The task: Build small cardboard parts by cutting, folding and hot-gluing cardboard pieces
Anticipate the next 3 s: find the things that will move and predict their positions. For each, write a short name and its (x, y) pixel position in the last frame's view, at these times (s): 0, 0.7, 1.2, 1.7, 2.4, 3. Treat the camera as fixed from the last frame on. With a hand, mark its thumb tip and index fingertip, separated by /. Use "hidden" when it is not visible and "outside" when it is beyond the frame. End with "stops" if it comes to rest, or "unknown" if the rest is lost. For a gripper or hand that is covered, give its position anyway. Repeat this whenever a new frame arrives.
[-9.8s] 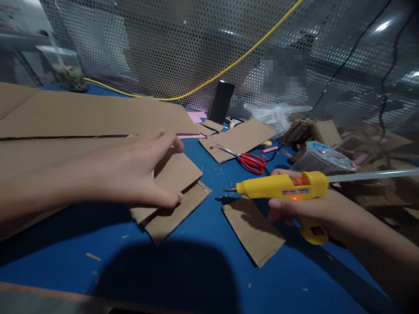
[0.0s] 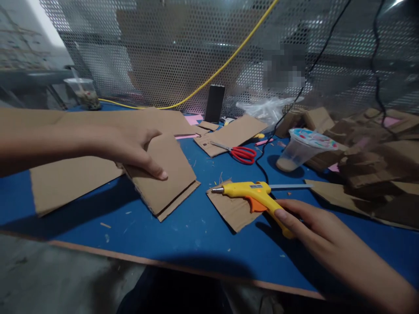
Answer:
yellow hot glue gun: (257, 194) (232, 198) stops
right hand: (271, 206)/(265, 215) (288, 209)/(278, 202) (195, 164)/(172, 124) (180, 171)/(167, 125) (181, 178)/(165, 132) (180, 166)/(174, 136)

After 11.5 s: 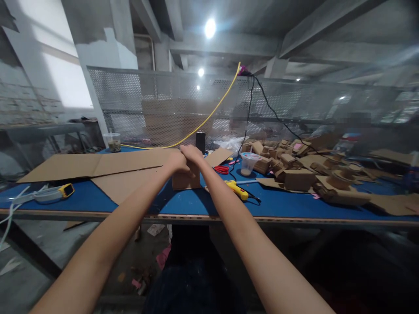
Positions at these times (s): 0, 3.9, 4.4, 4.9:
L-shaped cardboard assembly: (186, 174) hidden (180, 202) (179, 202)

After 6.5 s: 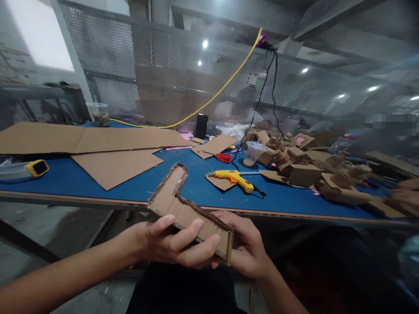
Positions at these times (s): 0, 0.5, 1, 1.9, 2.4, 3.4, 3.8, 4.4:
L-shaped cardboard assembly: (187, 216) (182, 227) (181, 230) (182, 220) (170, 200) (177, 186) (172, 185) (172, 204)
right hand: (207, 267)/(206, 228) (209, 271)/(209, 225) (225, 294)/(222, 221) (218, 286)/(222, 224) (244, 213)/(243, 218) (244, 188)/(244, 208) (233, 196)/(237, 203) (230, 198)/(229, 199)

